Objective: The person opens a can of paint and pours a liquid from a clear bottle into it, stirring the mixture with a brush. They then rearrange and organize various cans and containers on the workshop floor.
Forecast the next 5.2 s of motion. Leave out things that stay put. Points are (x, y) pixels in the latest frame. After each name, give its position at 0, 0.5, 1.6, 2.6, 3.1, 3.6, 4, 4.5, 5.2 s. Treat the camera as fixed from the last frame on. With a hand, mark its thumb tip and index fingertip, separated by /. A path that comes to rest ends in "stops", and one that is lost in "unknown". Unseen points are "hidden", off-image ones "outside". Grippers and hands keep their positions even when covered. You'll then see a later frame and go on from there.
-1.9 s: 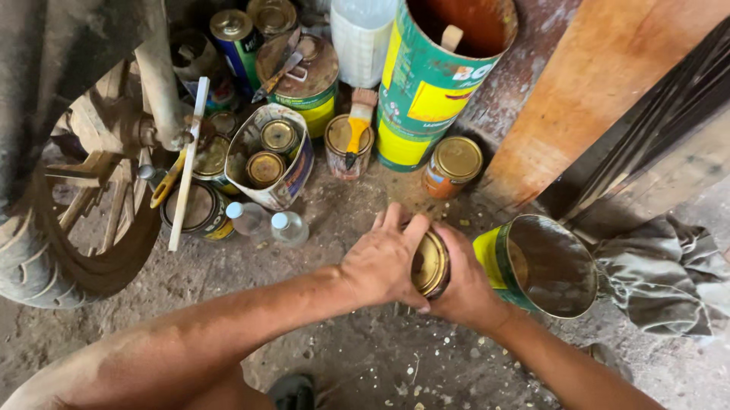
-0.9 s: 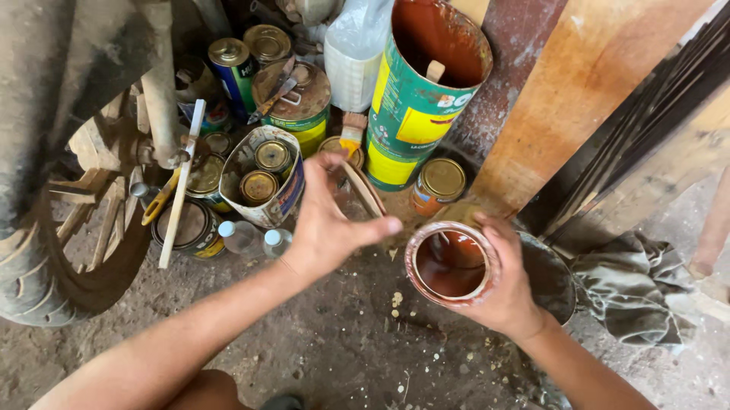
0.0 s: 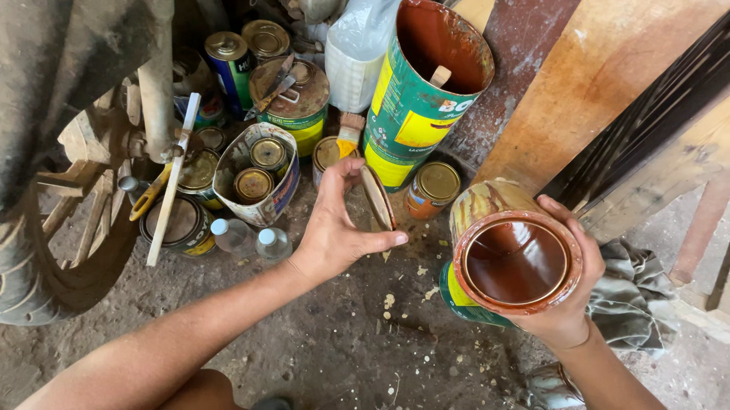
yellowish can of brown paint: (510, 245) (512, 244) (491, 240) (398, 297) (393, 295) (393, 269) stops
gold lid with whitish underside: (378, 198) (379, 199) (382, 201) (397, 287) (392, 289) (403, 265) stops
clear bottle: (274, 244) (274, 244) (274, 244) (274, 244) (274, 244) (274, 244) (286, 249) (403, 272) (480, 235)
left hand: (403, 239)/(359, 161) (402, 238)/(362, 162) (401, 240)/(359, 170) (381, 323)/(410, 253) (381, 315)/(407, 259) (314, 250)/(306, 236) (261, 248)/(260, 247) (328, 246)/(333, 238) (387, 194)/(404, 175)
right hand: (476, 298)/(576, 226) (470, 291)/(574, 216) (457, 281)/(539, 226) (379, 330)/(404, 261) (384, 319)/(404, 259) (406, 303)/(422, 253) (396, 298)/(404, 247) (374, 316)/(388, 231) (384, 246)/(418, 197)

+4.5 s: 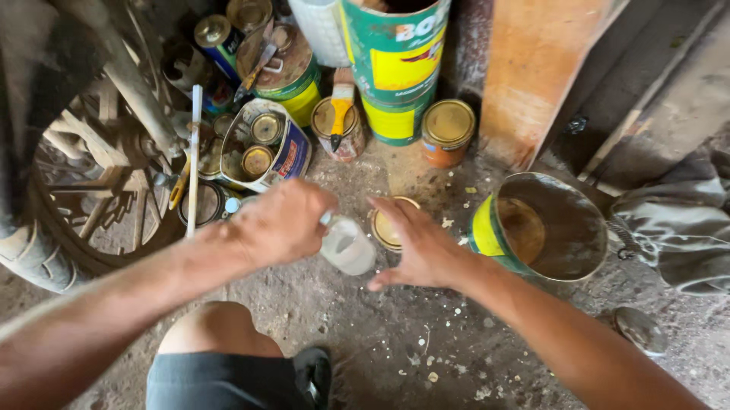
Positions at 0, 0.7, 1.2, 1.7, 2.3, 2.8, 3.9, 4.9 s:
yellowish can of brown paint: (394, 225) (394, 225) (394, 225) (394, 225) (394, 225) (394, 225) (394, 225) (410, 241)
gold lid with whitish underside: (395, 223) (395, 223) (395, 223) (395, 223) (395, 223) (407, 236) (359, 213) (374, 308)
clear bottle: (346, 244) (438, 202) (396, 219) (476, 212) (465, 263) (448, 283) (433, 260) (443, 256)
left hand: (312, 226)/(319, 218) (355, 164)/(366, 141) (331, 165)/(329, 152) (393, 333)/(393, 322) (400, 255)/(415, 200) (412, 243)/(423, 209) (371, 188)/(371, 210) (415, 275)/(403, 216)
right hand: (373, 285)/(376, 200) (366, 217)/(393, 159) (359, 239)/(381, 180) (405, 231)/(437, 177) (454, 288)/(481, 236) (462, 308)/(486, 261) (462, 294)/(471, 245) (466, 291)/(474, 243)

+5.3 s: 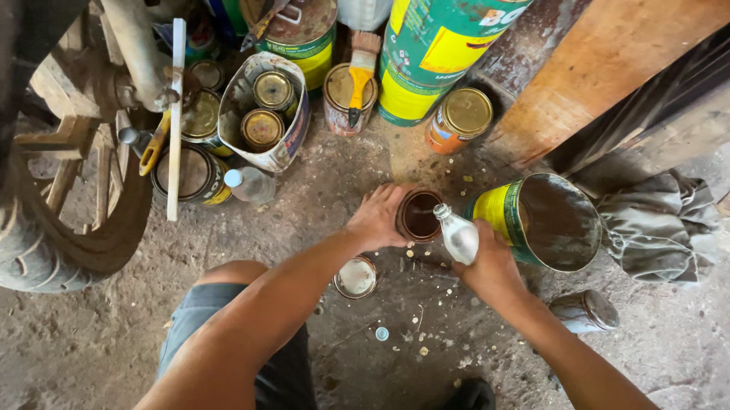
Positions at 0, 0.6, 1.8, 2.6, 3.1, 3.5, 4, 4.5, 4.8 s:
yellowish can of brown paint: (417, 215) (435, 155) (94, 104) (286, 131) (428, 162) (434, 162) (452, 166) stops
small worn brush with yellow handle: (262, 23) (262, 23) (262, 23) (455, 47) (450, 195) (453, 188) (473, 155) (450, 188) (450, 187)
left hand: (407, 246)/(411, 185) (438, 211)/(402, 110) (213, 145)/(102, 73) (327, 184)/(271, 85) (425, 226)/(434, 138) (433, 221)/(443, 133) (444, 215)/(441, 118) (448, 211)/(441, 116) (450, 211)/(443, 115)
right hand: (455, 264)/(474, 220) (443, 242)/(468, 208) (266, 42)/outside (509, 75)/(525, 45) (452, 196)/(469, 191) (456, 192)/(460, 183) (476, 180)/(477, 171) (469, 187)/(456, 171) (464, 188)/(450, 171)

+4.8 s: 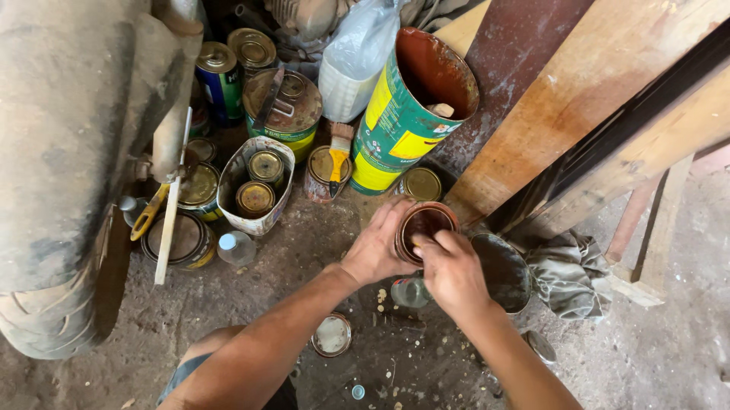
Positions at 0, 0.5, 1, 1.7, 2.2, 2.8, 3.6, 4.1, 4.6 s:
yellowish can of brown paint: (423, 232) (422, 225) (422, 227) (425, 228) (421, 226) (414, 219) (400, 215) (414, 221) (419, 223)
small worn brush with yellow handle: (420, 249) (429, 237) (421, 246) (419, 241) (434, 228) (437, 238) (411, 242) (418, 231) (427, 222)
left hand: (419, 268)/(412, 199) (417, 261)/(417, 201) (417, 258)/(415, 199) (421, 264)/(411, 196) (418, 261)/(412, 200) (410, 260)/(416, 198) (404, 259)/(413, 200) (415, 253)/(404, 191) (416, 259)/(407, 195)
right hand: (430, 250)/(420, 237) (432, 249)/(433, 238) (429, 247)/(430, 236) (433, 245)/(424, 236) (441, 240)/(439, 228) (443, 236)/(442, 225) (419, 248)/(416, 237) (433, 243)/(434, 229) (438, 236)/(432, 222)

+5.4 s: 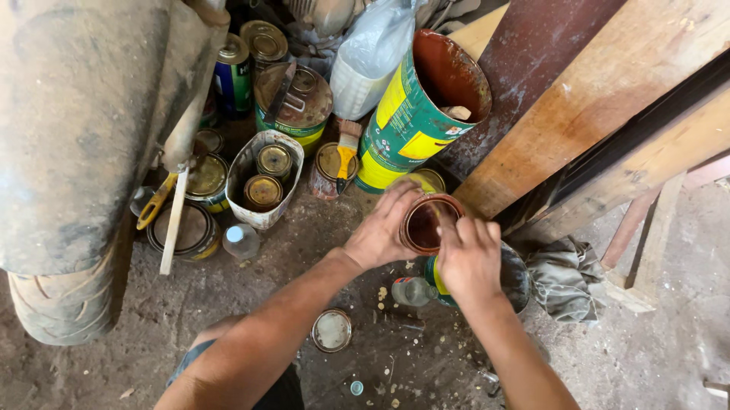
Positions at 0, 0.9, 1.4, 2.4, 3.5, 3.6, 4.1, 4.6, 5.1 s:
yellowish can of brown paint: (428, 220) (424, 214) (423, 219) (418, 212) (419, 219) (419, 219) (432, 228) (438, 245) (484, 254)
small worn brush with yellow handle: (440, 224) (416, 219) (418, 223) (422, 233) (430, 238) (428, 235) (439, 247) (457, 260) (492, 267)
wide paintbrush with yellow and black handle: (346, 154) (346, 154) (346, 154) (346, 154) (346, 154) (346, 154) (346, 154) (346, 154) (364, 149)
stained can of salmon paint: (332, 174) (332, 174) (332, 174) (332, 174) (332, 174) (332, 174) (332, 174) (332, 174) (352, 171)
brownish gold can lid: (336, 162) (336, 162) (336, 162) (336, 162) (336, 162) (336, 162) (336, 162) (336, 162) (357, 165)
left hand: (419, 252)/(420, 191) (418, 253)/(417, 182) (414, 252)/(421, 190) (414, 251)/(425, 195) (415, 262)/(413, 190) (416, 260)/(411, 187) (415, 267)/(420, 186) (386, 183)/(357, 151) (353, 175)/(333, 139)
right hand: (441, 231)/(442, 222) (427, 224)/(425, 216) (441, 227)/(436, 211) (431, 234)/(432, 227) (431, 247)/(436, 231) (429, 247)/(433, 232) (408, 275)/(428, 236) (427, 274)/(450, 250) (468, 287)/(488, 258)

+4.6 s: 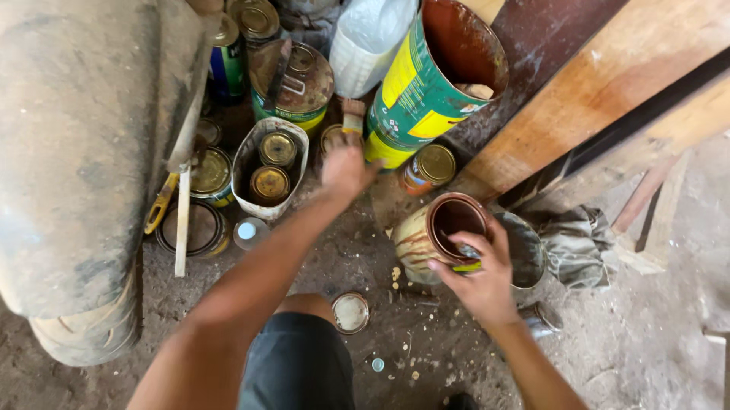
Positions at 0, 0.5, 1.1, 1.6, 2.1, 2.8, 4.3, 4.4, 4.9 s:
yellowish can of brown paint: (443, 232) (492, 239) (477, 237) (467, 232) (455, 228) (365, 214) (380, 197) (371, 206) (407, 242)
small worn brush with yellow handle: (463, 247) (501, 253) (484, 251) (476, 245) (465, 243) (369, 228) hidden hidden (419, 267)
wide paintbrush with yellow and black handle: (352, 122) (357, 131) (376, 221) (364, 224) (343, 231) (230, 298) (215, 311) (224, 308) (255, 290)
stained can of salmon paint: (338, 153) (346, 153) (345, 230) (341, 227) (335, 220) stops
brownish gold can lid: (339, 140) (350, 147) (359, 231) (351, 231) (344, 228) (261, 302) (248, 320) (252, 317) (265, 304)
left hand: (383, 165)/(350, 131) (347, 156)/(323, 118) (349, 245)/(329, 185) (348, 246)/(333, 193) (351, 234)/(315, 192) (306, 310)/(269, 270) (285, 312)/(270, 277) (286, 306)/(272, 276) (279, 313)/(260, 268)
right hand: (433, 262)/(455, 237) (476, 274)/(497, 245) (462, 265)/(481, 241) (454, 260)/(471, 238) (444, 257)/(456, 235) (380, 247)/(366, 217) (351, 228)/(349, 212) (375, 240)/(363, 219) (416, 279)/(410, 257)

